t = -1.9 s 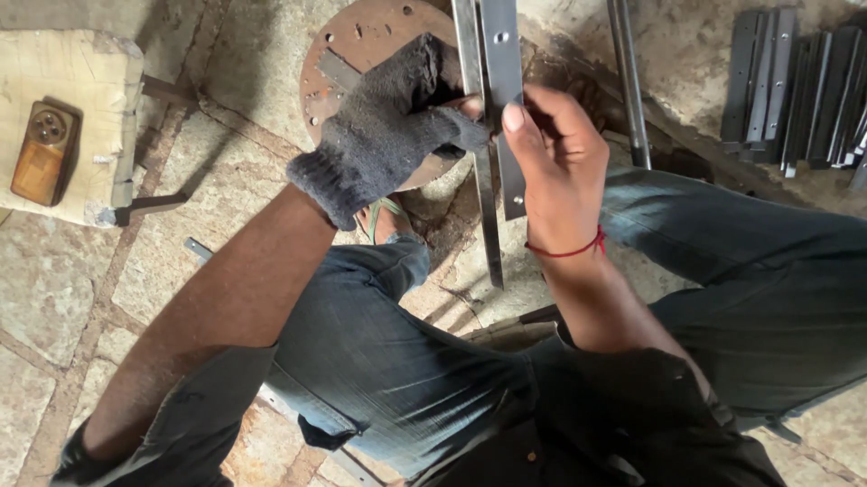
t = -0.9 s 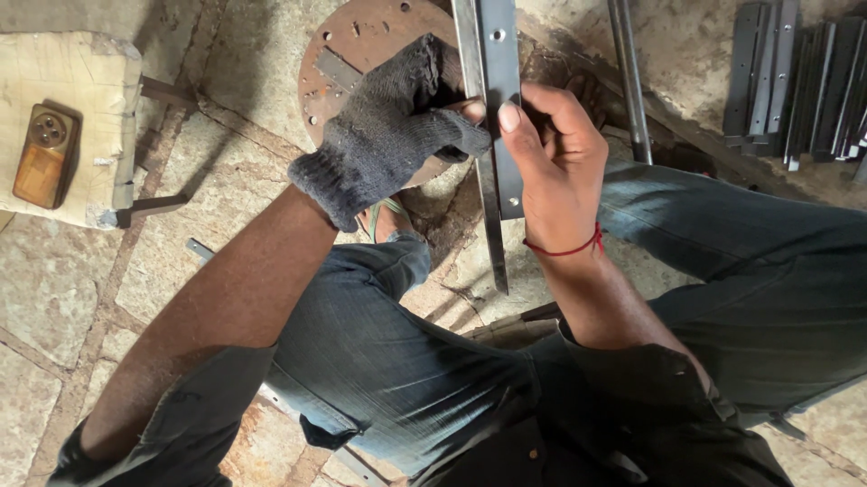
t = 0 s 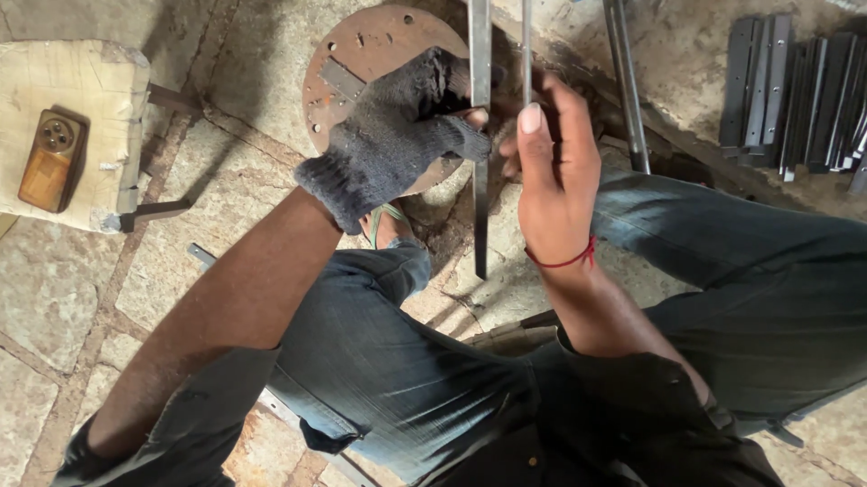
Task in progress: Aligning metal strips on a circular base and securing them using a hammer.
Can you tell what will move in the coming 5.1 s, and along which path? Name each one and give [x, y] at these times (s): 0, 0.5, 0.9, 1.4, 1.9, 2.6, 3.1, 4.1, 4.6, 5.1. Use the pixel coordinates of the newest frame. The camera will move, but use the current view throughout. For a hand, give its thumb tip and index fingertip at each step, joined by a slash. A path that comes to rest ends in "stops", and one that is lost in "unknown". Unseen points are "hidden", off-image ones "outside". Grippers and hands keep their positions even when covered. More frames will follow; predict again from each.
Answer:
long steel straightedge bar: [480, 88] [492, 90] [487, 102] [480, 106] [483, 96] [503, 74] [495, 81] [495, 79] [543, 54] [308, 221]
flat metal strip with holes: [527, 74] [508, 92] [510, 100] [509, 104] [501, 101] [528, 137] [519, 135] [516, 147] [523, 122] [626, 114]
left hand: [482, 130]/[479, 105] [489, 132]/[482, 108] [491, 121]/[488, 110] [490, 111]/[490, 112] [484, 119]/[482, 109] [505, 142]/[496, 109] [510, 160]/[500, 130] [517, 166]/[504, 146] [526, 132]/[515, 100] [318, 254]/[298, 225]
right hand: [527, 126]/[540, 76] [512, 127]/[510, 102] [515, 127]/[509, 112] [524, 126]/[513, 110] [522, 127]/[511, 119] [534, 142]/[521, 120] [545, 152]/[526, 135] [538, 165]/[522, 146] [539, 151]/[536, 110] [643, 117]/[634, 93]

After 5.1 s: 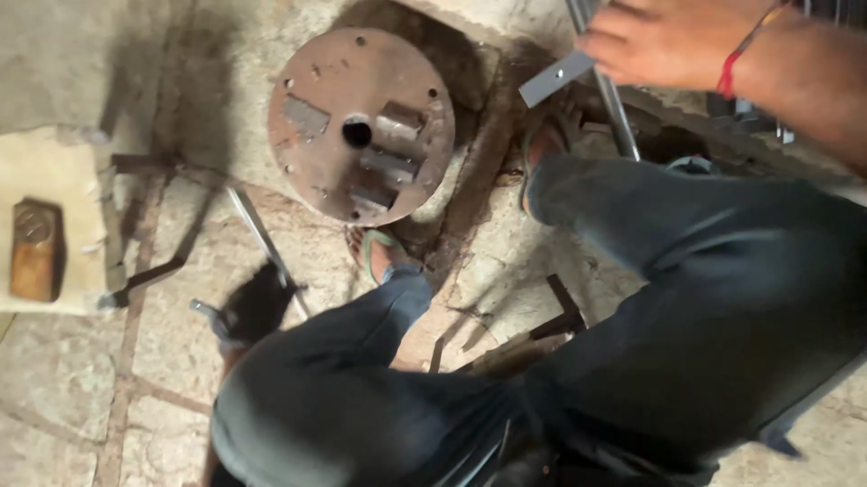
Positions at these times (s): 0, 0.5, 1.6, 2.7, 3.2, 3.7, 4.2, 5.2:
long steel straightedge bar: [271, 257] [333, 257] [342, 269] stops
flat metal strip with holes: [585, 61] [560, 72] [538, 59] [546, 37] [550, 36] [549, 41] [548, 45] [536, 58]
blue-headed hammer with steel handle: [610, 95] [610, 95] [641, 51] [606, 39] [641, 21] [646, 13] outside [596, 37]
left hand: [299, 279]/[272, 254] [318, 250]/[323, 238] [510, 87]/[508, 102] [542, 41]/[548, 77] [544, 38]/[550, 72] [540, 44]/[549, 72] [536, 54]/[546, 76] [538, 56]/[545, 78]
right hand: [608, 59]/[590, 33] [557, 110]/[536, 79] [634, 92]/[660, 82] [611, 97]/[623, 108] [631, 72]/[634, 89] [639, 60]/[637, 79] [646, 50]/[642, 72] [590, 116]/[600, 125]

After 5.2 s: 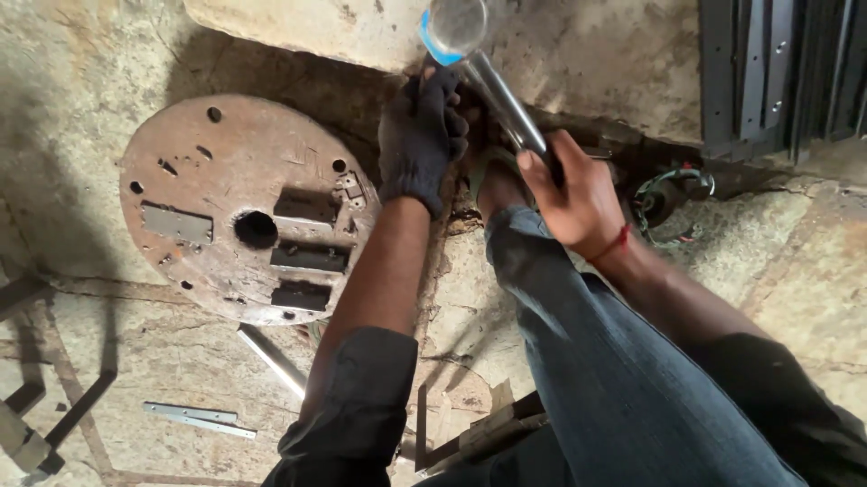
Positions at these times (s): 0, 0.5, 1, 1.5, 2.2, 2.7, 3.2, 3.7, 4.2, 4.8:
long steel straightedge bar: [280, 367] [280, 367] [280, 367] [280, 367] [280, 367] [323, 318] [309, 453] [306, 481] outside outside
flat metal strip with holes: [433, 68] [439, 47] [440, 66] [423, 113] [264, 364] [226, 413] stops
flat metal strip with holes: hidden hidden hidden hidden hidden hidden [702, 30] outside outside outside
blue-headed hammer with steel handle: [504, 106] [566, 79] [617, 60] [598, 118] hidden hidden hidden hidden hidden hidden
left hand: [435, 66]/[454, 91] [429, 73]/[448, 88] [434, 130]/[444, 138] [400, 156]/[418, 161] [275, 400]/[285, 391] [305, 347]/[306, 344] [308, 350]/[304, 337] [226, 376]/[225, 358] unknown
right hand: [525, 162]/[541, 163] [564, 133]/[576, 138] [608, 101]/[642, 86] [601, 119]/[637, 85] [425, 208]/[430, 166] [515, 176]/[542, 132] [679, 113]/[747, 69] [747, 76]/[785, 52] outside outside

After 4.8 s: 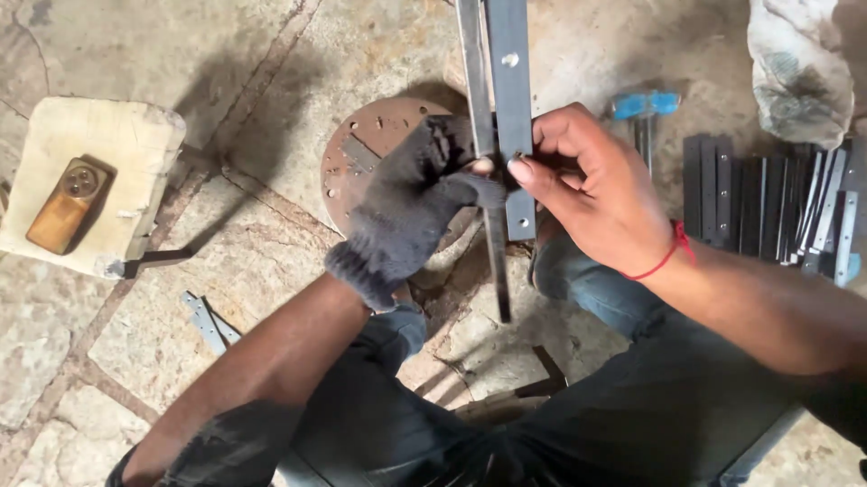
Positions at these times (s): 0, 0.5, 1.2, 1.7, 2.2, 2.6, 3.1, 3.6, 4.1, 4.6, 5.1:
long steel straightedge bar: [482, 135] [490, 153] [492, 162] [489, 169] [489, 171] [492, 168] [491, 169] [488, 176] stops
flat metal strip with holes: [513, 101] [514, 109] [513, 126] [512, 136] [513, 137] [513, 135] [515, 138] [518, 148] [517, 150] stops
right hand: [520, 172]/[528, 147] [516, 173]/[519, 147] [515, 175]/[514, 152] [515, 175]/[512, 160] [519, 173]/[513, 163] [519, 176]/[517, 169] [519, 181]/[516, 170] [519, 184]/[516, 173] [518, 184]/[517, 174] [516, 183]/[508, 171] [515, 184]/[510, 170]

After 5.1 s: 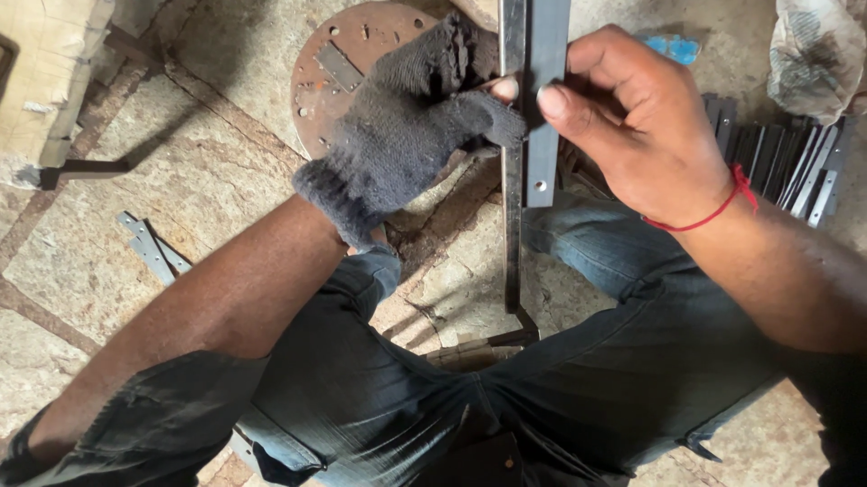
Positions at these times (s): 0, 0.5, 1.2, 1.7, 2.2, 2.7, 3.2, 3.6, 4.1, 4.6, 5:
long steel straightedge bar: [513, 97] [514, 96] [518, 98] [519, 95] [514, 96] [284, 157] [307, 242] stops
flat metal strip with holes: [546, 68] [547, 69] [551, 69] [553, 66] [548, 79] [524, 92] [436, 169] [431, 154] stops
blue-headed hammer with steel handle: [671, 51] [671, 51] [671, 51] [671, 51] [671, 51] [671, 51] [671, 51] [671, 51] [671, 130] [728, 116] [504, 141]
left hand: [509, 106]/[511, 73] [510, 99]/[509, 72] [515, 104]/[514, 76] [513, 106]/[516, 77] [505, 95]/[506, 77] [292, 192]/[278, 183] [335, 247]/[309, 245] [423, 189]/[420, 162] [416, 191]/[402, 180] [410, 181]/[401, 181] [405, 177]/[398, 181]
right hand: [548, 104]/[542, 86] [547, 95]/[541, 79] [554, 96]/[544, 75] [553, 97]/[548, 82] [549, 99]/[544, 85] [531, 126]/[537, 109] [448, 170]/[442, 165] [435, 174]/[428, 162] [662, 155]/[702, 162] [735, 138]/[750, 119] [540, 199]/[552, 172]

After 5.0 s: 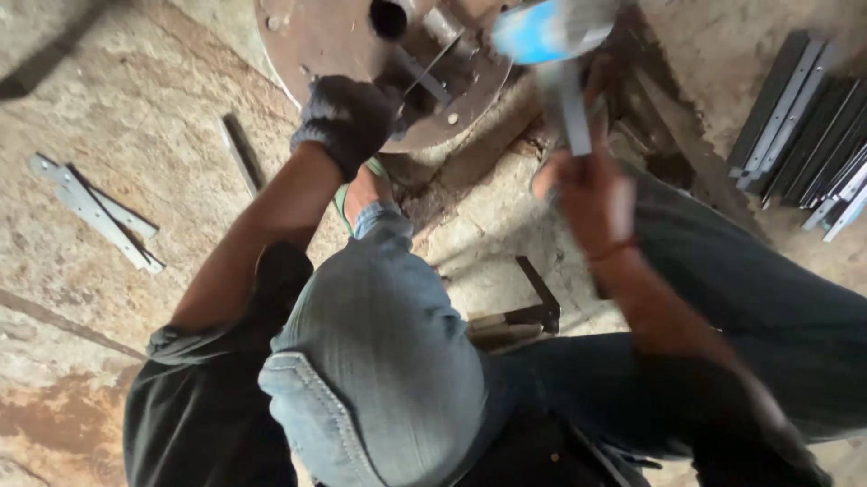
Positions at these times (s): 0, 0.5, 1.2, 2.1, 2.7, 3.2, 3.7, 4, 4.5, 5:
flat metal strip with holes: [427, 70] [423, 70] [431, 86] [427, 74] [430, 76] [425, 82] [422, 75] [427, 80] [428, 91] [426, 91]
blue-headed hammer with steel handle: [574, 115] [553, 113] [501, 107] [559, 105] [544, 90] [554, 93] [595, 93] [511, 98] [497, 114] [508, 102]
left hand: [388, 100]/[377, 103] [386, 102]/[378, 106] [398, 104]/[388, 119] [396, 112]/[386, 110] [392, 106]/[385, 105] [390, 121]/[380, 121] [382, 111]/[371, 120] [393, 97]/[388, 109] [400, 109]/[395, 114] [388, 112]/[380, 118]
right hand: [564, 156]/[582, 121] [534, 152]/[545, 125] [507, 143]/[527, 152] [533, 129]/[544, 112] [521, 124]/[543, 120] [531, 131]/[537, 135] [550, 142]/[538, 124] [509, 149]/[527, 153] [500, 155]/[518, 158] [508, 143]/[524, 138]

